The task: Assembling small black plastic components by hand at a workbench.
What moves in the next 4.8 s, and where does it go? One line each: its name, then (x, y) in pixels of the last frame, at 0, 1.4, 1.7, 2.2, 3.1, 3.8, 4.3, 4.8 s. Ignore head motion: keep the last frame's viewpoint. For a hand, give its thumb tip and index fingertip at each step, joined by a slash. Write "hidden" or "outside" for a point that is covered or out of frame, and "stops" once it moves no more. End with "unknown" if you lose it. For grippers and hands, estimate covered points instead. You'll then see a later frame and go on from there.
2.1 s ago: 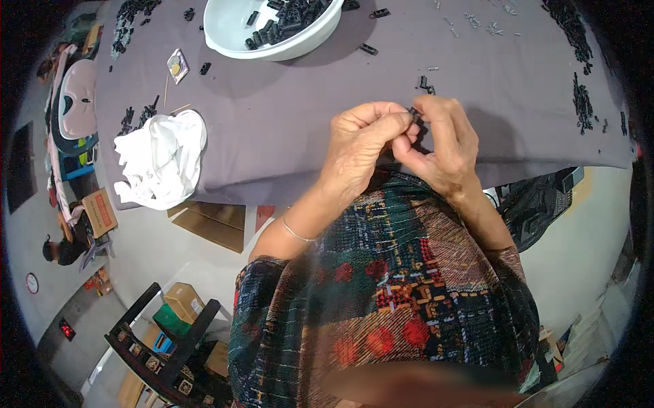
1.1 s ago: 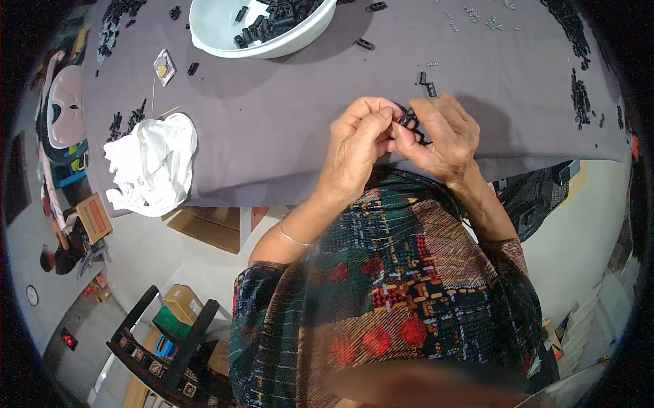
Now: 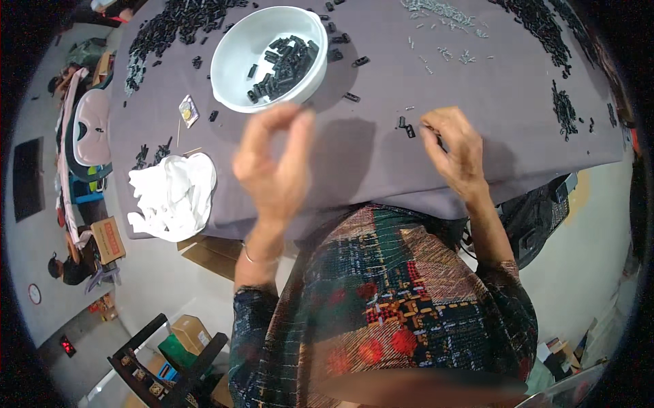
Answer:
small black plastic clip piece: (352, 98) (378, 132) (375, 130) (369, 130) (385, 143) (390, 159) (397, 181) (382, 160)
tiny metal spring: (410, 108) (414, 103) (412, 102) (414, 105) (390, 143) hidden hidden hidden
left hand: (303, 116)/(292, 108) (376, 134)/(372, 119) (373, 134)/(375, 122) (365, 133)/(367, 121) (372, 140)/(377, 140) (381, 158)/(392, 159) (387, 180)/(395, 176) (373, 161)/(383, 156)
right hand: (425, 132)/(424, 120) (423, 105)/(421, 99) (422, 107)/(418, 102) (424, 108)/(421, 103) (402, 147)/(398, 137) (406, 170)/(402, 159) (416, 179)/(413, 164) (407, 130)/(409, 116)

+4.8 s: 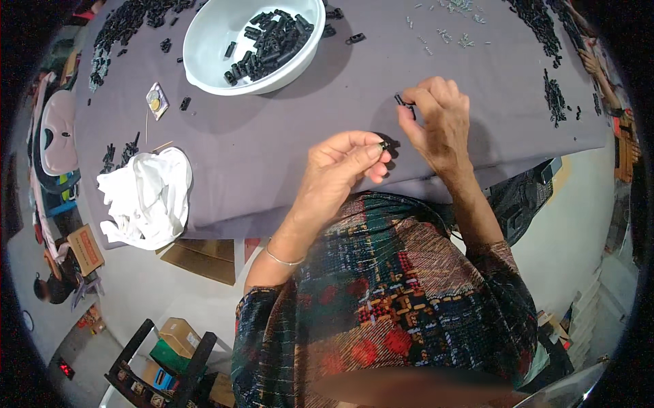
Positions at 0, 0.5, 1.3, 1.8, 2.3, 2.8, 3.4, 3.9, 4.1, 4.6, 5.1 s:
small black plastic clip piece: (383, 146) (382, 142) (383, 139) (391, 146) (387, 146) (387, 145) (403, 142) (400, 132) (397, 132) (401, 138) (400, 138)
small black plastic clip piece: (400, 100) (398, 117) (406, 133) (404, 145) (397, 147) (395, 145) (408, 143) (405, 133) stops
left hand: (372, 146)/(381, 141) (370, 144)/(379, 139) (373, 141)/(381, 139) (383, 149)/(388, 145) (382, 147)/(385, 150) (381, 145)/(386, 147) (391, 144)/(402, 141) (391, 133)/(399, 136) (389, 134)/(397, 139) (372, 126)/(385, 130) (374, 130)/(385, 136)
right hand: (402, 112)/(405, 98) (407, 122)/(404, 111) (411, 138)/(413, 128) (418, 146)/(413, 139) (406, 151)/(406, 144) (398, 153)/(402, 140) (403, 150)/(409, 132) (395, 148)/(404, 120) (391, 155)/(397, 127) (394, 144)/(408, 123) (391, 141)/(406, 126)

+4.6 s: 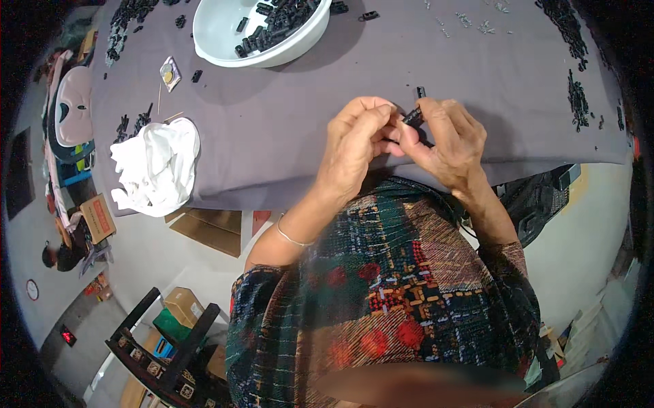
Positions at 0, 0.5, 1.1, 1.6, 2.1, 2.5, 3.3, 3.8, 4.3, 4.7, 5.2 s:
small black plastic clip piece: (412, 118) (411, 119) (389, 117) hidden hidden hidden hidden hidden hidden hidden hidden
small black plastic clip piece: (415, 116) (414, 117) (393, 118) hidden hidden hidden hidden hidden hidden hidden hidden
small black plastic clip piece: (369, 15) (369, 15) (369, 15) (369, 15) (369, 15) (369, 15) (381, 97) (385, 97) (401, 117) (400, 118) (401, 146)
tiny metal spring: hidden hidden hidden hidden hidden (443, 29) (435, 26) (435, 79) (412, 116) (407, 119) hidden
few black plastic pieces: hidden hidden outside outside (355, 20) (419, 57) stops
left hand: (381, 104)/(395, 110) (383, 108)/(395, 115) (378, 121)/(377, 112) (288, 30)/(278, 20) (347, 102)/(347, 92) (359, 114)/(362, 103) (369, 106)/(366, 96) (378, 105)/(372, 93) (391, 126)/(386, 110) (392, 127)/(388, 113) (395, 145)/(399, 134)
right hand: (405, 125)/(419, 104) (402, 122)/(418, 106) (412, 133)/(417, 94) (369, 7)/outside (376, 43)/(361, 28) (431, 86)/(418, 74) (448, 37)/(449, 35) (445, 81)/(446, 75) (426, 123)/(428, 112) (422, 128)/(416, 116) (414, 147)/(409, 135)

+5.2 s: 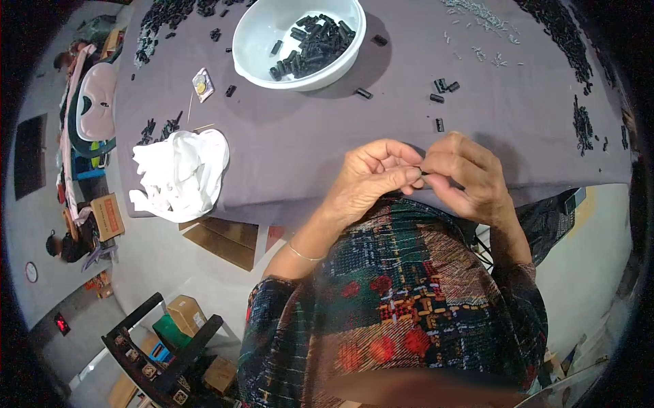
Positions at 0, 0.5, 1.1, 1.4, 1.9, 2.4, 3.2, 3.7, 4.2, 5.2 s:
small black plastic clip piece: (420, 170) (411, 171) (405, 146) (402, 142) (423, 145) (428, 148) (422, 153) (417, 156) (408, 155) (427, 149)
small black plastic clip piece: (443, 84) (443, 84) (440, 82) (442, 96) (443, 137) (444, 147) (435, 152) (429, 154) (418, 150) (433, 149)
left hand: (413, 170)/(417, 160) (404, 169)/(411, 165) (395, 146)/(401, 143) (395, 141)/(400, 138) (416, 148)/(419, 143) (423, 152)/(425, 148) (419, 157)/(419, 154) (415, 165)/(415, 158) (405, 160)/(406, 157) (418, 146)/(427, 150)
right hand: (430, 172)/(427, 161) (425, 170)/(423, 159) (447, 91)/(439, 77) (445, 104)/(442, 92) (450, 140)/(446, 126) (450, 152)/(451, 148) (443, 157)/(446, 149) (435, 157)/(441, 152) (430, 152)/(426, 145) (420, 161)/(433, 138)

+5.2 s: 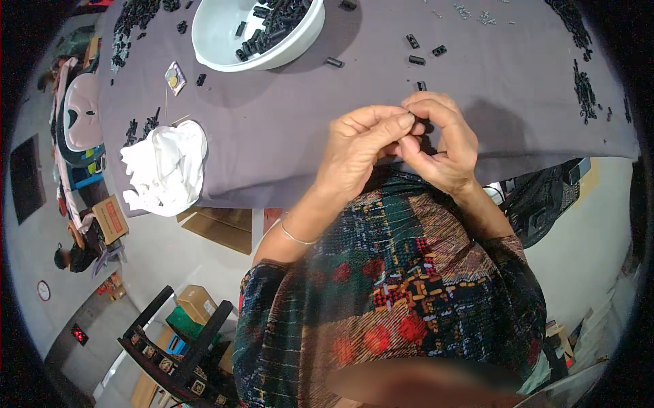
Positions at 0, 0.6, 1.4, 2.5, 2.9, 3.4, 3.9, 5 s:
white plastic bowl of black parts: (259, 24) (259, 24) (259, 24) (259, 24) (259, 24) (244, 26) (253, 17) (253, 17)
left hand: (400, 115)/(411, 119) (401, 108)/(409, 114) (382, 105)/(396, 111) (275, 44)/(260, 37) (295, 97)/(270, 90) (269, 77)/(263, 66) (268, 97)/(254, 87) (382, 128)/(388, 124)
right hand: (405, 131)/(415, 106) (401, 130)/(408, 103) (403, 124)/(412, 103) (437, 87)/(438, 69) (431, 61)/(429, 48) (478, 24)/(477, 11) unknown

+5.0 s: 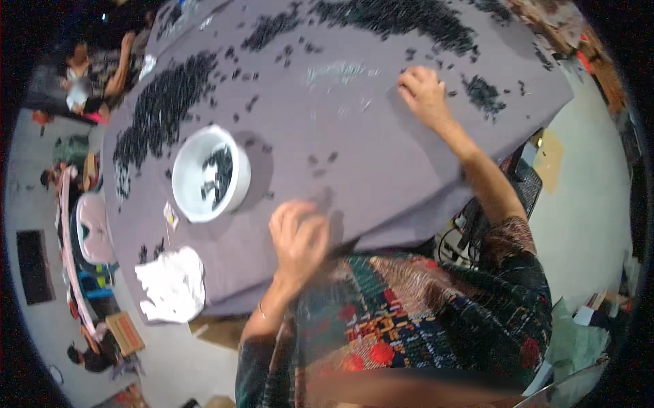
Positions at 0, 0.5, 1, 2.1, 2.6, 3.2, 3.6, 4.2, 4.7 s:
handful of black plastic pieces: (417, 80) (382, 125) (347, 145) (326, 163) (328, 165) (328, 169) (333, 163) stops
left hand: (319, 227)/(319, 223) (316, 208)/(312, 197) (316, 215)/(312, 200) (325, 201)/(315, 167) (314, 175)/(300, 150) (315, 203)/(307, 185) (317, 189)/(311, 155) (328, 199)/(321, 163) (324, 213)/(311, 176)
right hand: (400, 91)/(399, 84) (372, 145)/(364, 134) (299, 188)/(284, 174) (346, 178)/(336, 163) (359, 162)/(349, 145) (321, 140)/(319, 137) (430, 111)/(432, 107) (408, 119)/(406, 115) (371, 121)/(367, 116)

